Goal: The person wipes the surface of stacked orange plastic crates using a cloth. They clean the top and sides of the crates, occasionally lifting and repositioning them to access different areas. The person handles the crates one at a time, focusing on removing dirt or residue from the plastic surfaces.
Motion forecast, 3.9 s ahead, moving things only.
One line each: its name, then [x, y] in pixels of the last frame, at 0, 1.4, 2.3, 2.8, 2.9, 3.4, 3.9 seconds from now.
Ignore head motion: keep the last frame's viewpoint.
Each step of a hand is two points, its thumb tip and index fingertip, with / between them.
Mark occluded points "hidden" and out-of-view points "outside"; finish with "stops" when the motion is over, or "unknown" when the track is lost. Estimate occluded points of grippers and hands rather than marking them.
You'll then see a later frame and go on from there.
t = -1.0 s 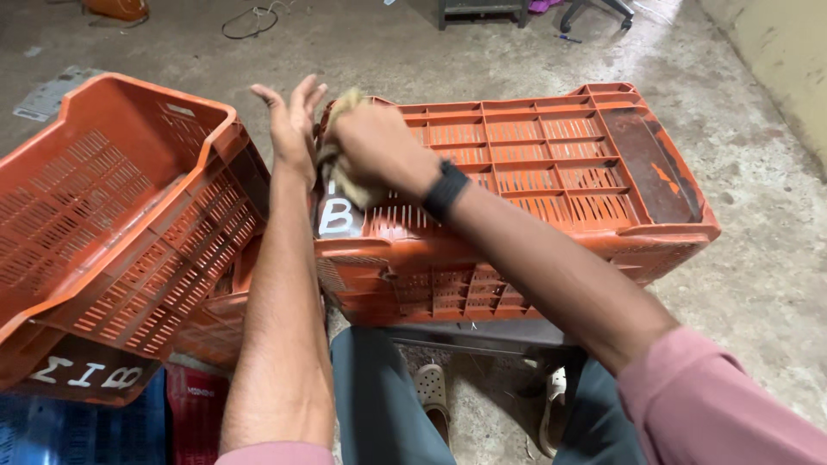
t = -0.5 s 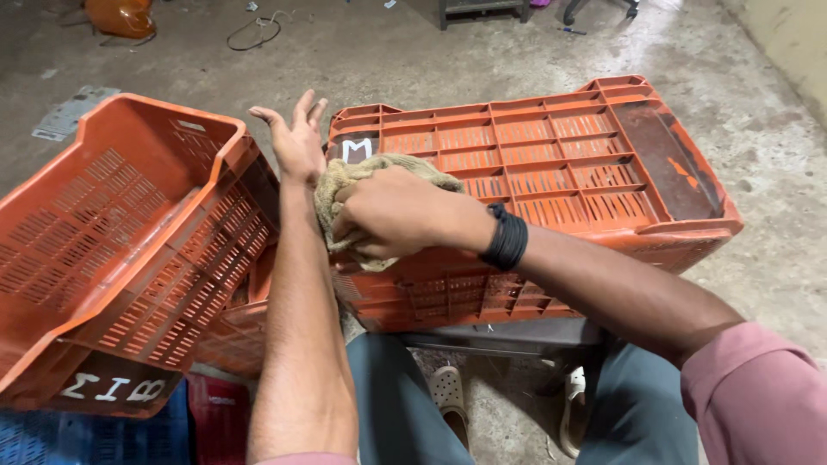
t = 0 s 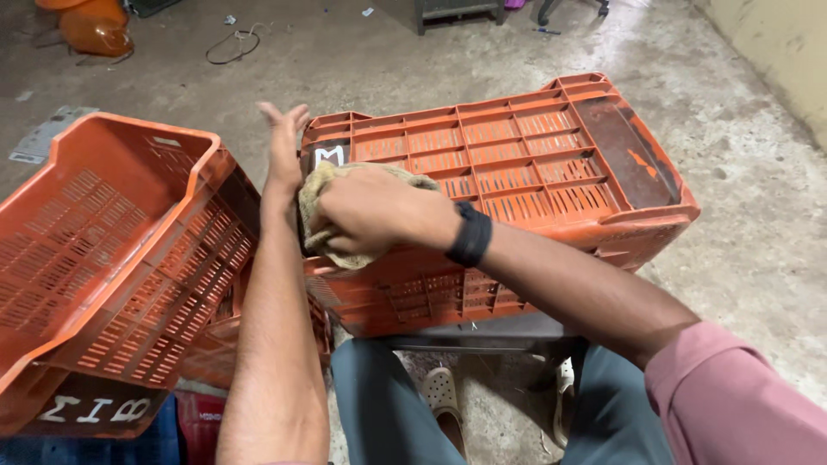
tan cleaning cloth: [351, 204] [435, 159] [543, 137] [463, 179] [481, 201] [517, 139] [527, 122]
left hand: [258, 107]/[304, 99] [381, 155]/[372, 114] [385, 163]/[374, 127] [384, 161]/[376, 127] [382, 160]/[374, 124] stops
right hand: [330, 242]/[321, 236] [404, 201]/[394, 180] [538, 145]/[542, 114] [442, 228]/[433, 205] [483, 258]/[464, 225] [530, 122]/[527, 107] [542, 136]/[542, 101]

